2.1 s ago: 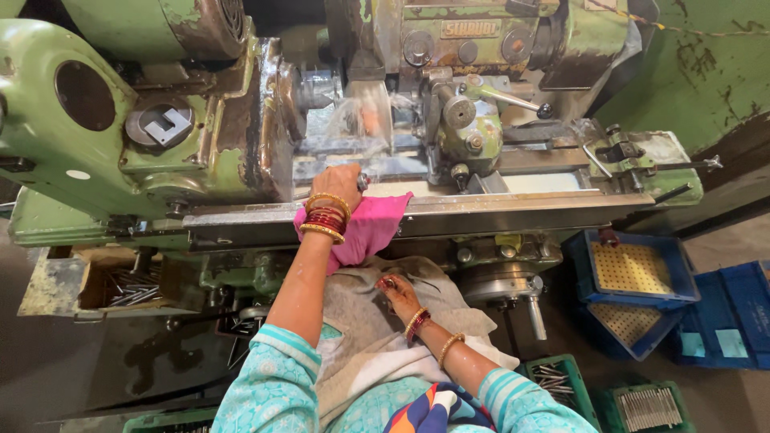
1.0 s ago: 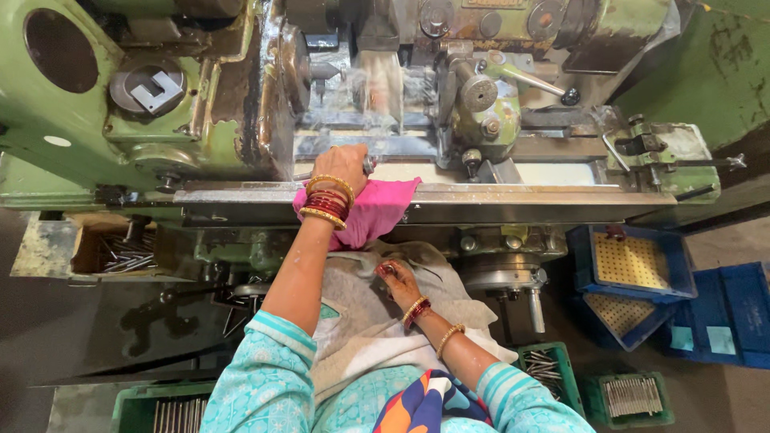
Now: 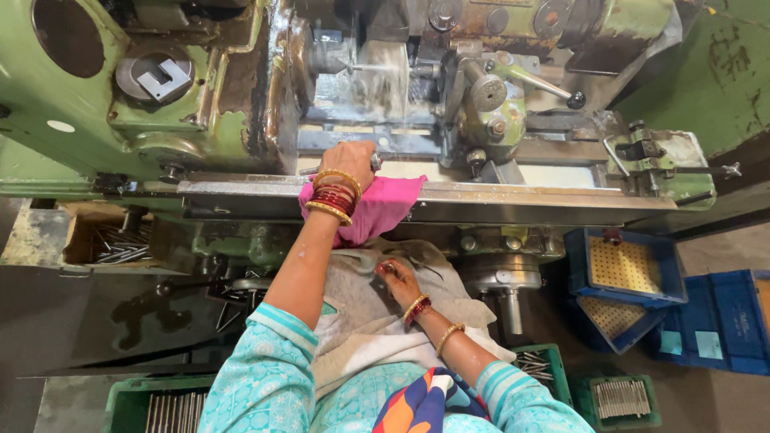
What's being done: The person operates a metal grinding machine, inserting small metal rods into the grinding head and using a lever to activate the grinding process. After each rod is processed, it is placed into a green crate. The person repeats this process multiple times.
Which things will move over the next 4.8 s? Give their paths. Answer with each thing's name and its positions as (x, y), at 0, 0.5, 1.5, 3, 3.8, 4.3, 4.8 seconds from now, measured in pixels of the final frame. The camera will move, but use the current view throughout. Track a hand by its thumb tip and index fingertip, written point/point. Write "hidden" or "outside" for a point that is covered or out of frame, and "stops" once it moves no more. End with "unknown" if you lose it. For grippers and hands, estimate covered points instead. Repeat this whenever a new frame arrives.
tailstock lever with black ball knob: (540, 83) (520, 78) (508, 65) (506, 67) (508, 69) (508, 71) (510, 81)
steel rod: (379, 69) (375, 61) (370, 50) (366, 49) (372, 47) (372, 49) (373, 62)
steel rod: (356, 161) (362, 123) (371, 66) (377, 66) (378, 65) (379, 68) (375, 72)
small metal drive dog clamp: (375, 160) (343, 19) (339, 34) (342, 32) (346, 29) (346, 33) (344, 41)
thin metal hex key: (390, 268) (565, 109) (525, 91) (525, 92) (526, 93) (527, 95) hidden
left hand: (364, 162)/(367, 157) (371, 13)/(362, 42) (346, 33)/(350, 40) (352, 31)/(360, 41) (356, 30)/(361, 41) (358, 35)/(362, 44) (353, 40)/(358, 53)
right hand: (379, 272)/(376, 272) (549, 103)/(562, 106) (534, 93)/(531, 82) (533, 100)/(534, 80) (537, 90)/(533, 85) (544, 89)/(534, 88) (541, 97)/(536, 106)

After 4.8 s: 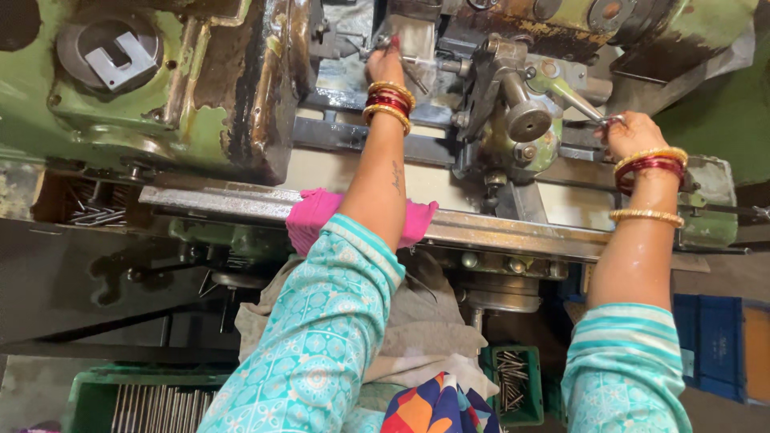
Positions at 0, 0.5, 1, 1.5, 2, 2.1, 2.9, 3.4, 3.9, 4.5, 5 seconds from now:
tailstock lever with black ball knob: (574, 100) (584, 104) (589, 111) (580, 114) (607, 132) stops
steel rod: (413, 60) (410, 76) (411, 90) (410, 92) (413, 93) (414, 91) (312, 179) (272, 354) (229, 380) (240, 375) hidden
small metal drive dog clamp: (381, 42) (379, 52) (379, 57) (379, 62) (381, 64) (387, 69) (387, 69) hidden hidden hidden hidden
small metal drive dog clamp: (365, 52) hidden hidden hidden hidden hidden (333, 173) (254, 357) (282, 379) (325, 276) (333, 278)
thin metal hex key: hidden hidden hidden hidden (655, 168) (734, 212) hidden hidden hidden hidden hidden
left hand: (392, 38)/(396, 52) (395, 49)/(399, 66) (385, 52)/(393, 56) (384, 58)/(391, 57) (387, 55)/(392, 56) (393, 61)/(398, 63) (336, 187)/(307, 164) (270, 354)/(247, 349) (285, 379)/(270, 377) (245, 369)/(243, 361) (214, 401)/(213, 396)
right hand: (611, 123)/(603, 132) (616, 130)/(621, 130) (625, 137)/(626, 132) (605, 149)/(615, 140) (669, 171)/(675, 138) (736, 213)/(743, 190) (578, 328)/(578, 313) (314, 333)/(316, 336) (288, 371)/(295, 381) (340, 281)/(343, 280) (345, 286)/(350, 286)

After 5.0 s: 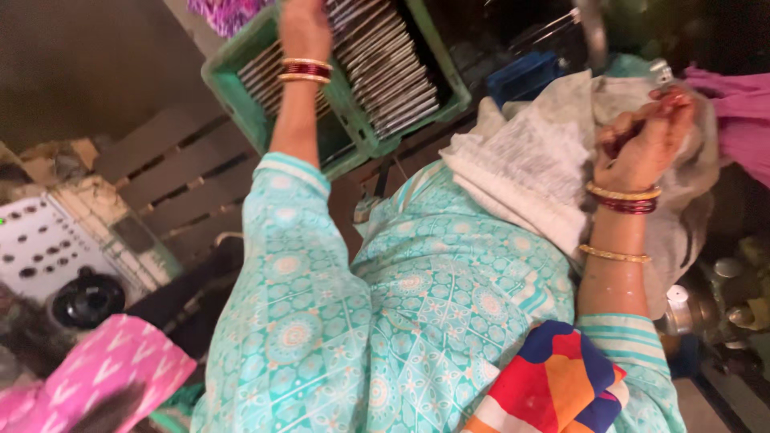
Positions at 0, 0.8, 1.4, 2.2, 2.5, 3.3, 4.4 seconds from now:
steel rod: hidden (291, 130) (318, 39) (602, 143) (713, 147) outside outside
small metal drive dog clamp: (661, 72) (651, 70) (638, 68) (665, 98) (706, 132) outside outside
left hand: (316, 15)/(320, 8) (312, 129)/(315, 132) (309, 2)/(320, 5) (681, 117)/(699, 92) (730, 180)/(752, 153) outside outside
right hand: (665, 100)/(656, 104) (667, 95)/(654, 101) (649, 96)/(639, 97) (690, 128)/(671, 125) (684, 134)/(670, 133) (670, 164)/(635, 165) (576, 123)/(584, 120)

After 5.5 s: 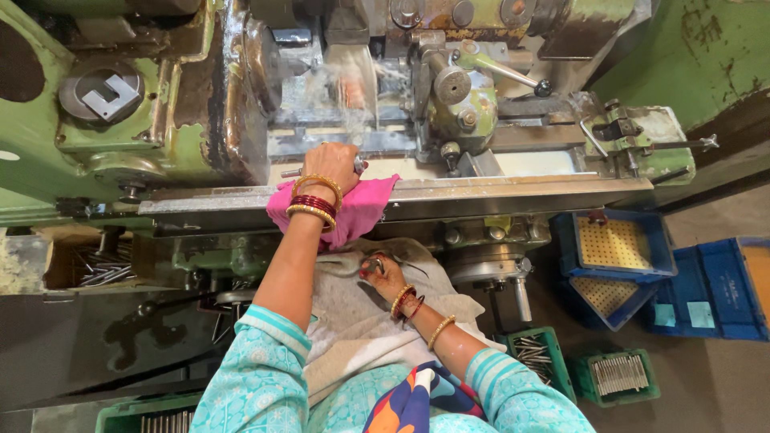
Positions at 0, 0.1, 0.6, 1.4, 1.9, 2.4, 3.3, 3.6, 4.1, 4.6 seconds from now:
tailstock lever with black ball knob: (507, 72) (507, 72) (507, 72) (507, 72) (507, 72) (488, 41) (489, 44) (492, 44) stops
steel rod: hidden hidden hidden (353, 62) (353, 62) (327, 34) (352, 35) stops
steel rod: (315, 170) (315, 170) (317, 167) (316, 168) (346, 148) (362, 65) (359, 48) (361, 42) (364, 46) (365, 48)
small metal drive dog clamp: hidden hidden hidden hidden (313, 30) (313, 30) (302, 1) stops
small metal drive dog clamp: (359, 165) (359, 164) (362, 164) (361, 166) (364, 148) (345, 88) (320, 14) (321, 9) (324, 14) (325, 15)
thin metal hex key: (380, 266) (379, 266) (378, 265) (375, 268) (529, 198) hidden hidden hidden hidden hidden
left hand: (355, 166)/(350, 161) (355, 165)/(350, 160) (357, 164)/(354, 160) (353, 167)/(353, 161) (366, 142)/(361, 135) outside/(350, 15) (329, 12)/(338, 20) (332, 10)/(340, 16) stops
right hand: (365, 272)/(365, 266) (364, 273)/(364, 266) (364, 273)/(363, 266) (362, 274)/(361, 269) (513, 197)/(519, 195) (519, 66)/(520, 53) (519, 75)/(522, 60) stops

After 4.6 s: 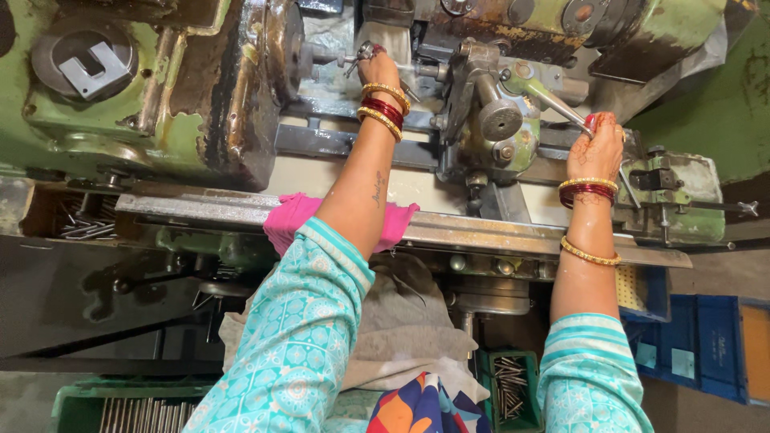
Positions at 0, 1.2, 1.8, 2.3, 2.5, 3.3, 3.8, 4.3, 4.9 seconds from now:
tailstock lever with black ball knob: (557, 105) (559, 101) (560, 101) (558, 97) (592, 117) (592, 117) (592, 117) hidden hidden
steel rod: (398, 66) (385, 74) (383, 83) (384, 80) (391, 80) (275, 193) (254, 362) (220, 395) (268, 368)
steel rod: (407, 88) hidden (379, 64) (383, 61) (390, 60) (386, 124) hidden hidden hidden
small metal drive dog clamp: (342, 60) hidden hidden hidden hidden (256, 288) (192, 430) outside (185, 396)
small metal drive dog clamp: (366, 52) (346, 47) (346, 57) (346, 56) (352, 53) (346, 119) hidden hidden hidden
left hand: (377, 50)/(385, 53) (359, 40)/(368, 52) (354, 50)/(364, 53) (352, 51)/(360, 49) (357, 47)/(368, 49) (293, 219)/(265, 195) (235, 385)/(210, 382) (258, 404)/(243, 403) (265, 384)/(242, 376)
right hand: (589, 137)/(594, 121) (587, 129)/(594, 125) (594, 126)/(599, 122) (599, 134)/(597, 110) (701, 193)/(708, 166) (566, 318)/(561, 318) (315, 363)/(318, 358) (259, 387)/(268, 393) (308, 300)/(310, 305)

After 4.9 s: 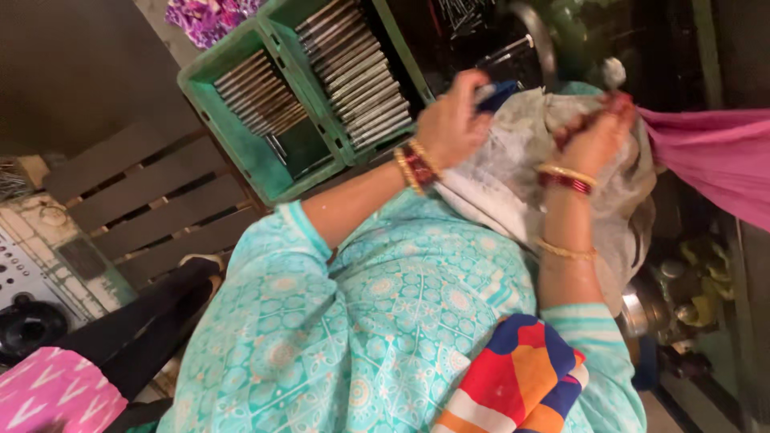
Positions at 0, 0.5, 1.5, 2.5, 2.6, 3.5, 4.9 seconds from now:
steel rod: hidden hidden hidden (272, 135) (274, 142) (336, 50) (604, 134)
small metal drive dog clamp: (614, 73) (601, 103) (610, 88) (615, 92) (612, 93) (578, 98) (615, 125)
right hand: (623, 99)/(606, 103) (605, 119)/(601, 119) (612, 110)/(606, 110) (618, 113)/(608, 115) (619, 113)/(606, 117) (589, 117)/(572, 125) (616, 139)/(605, 137)

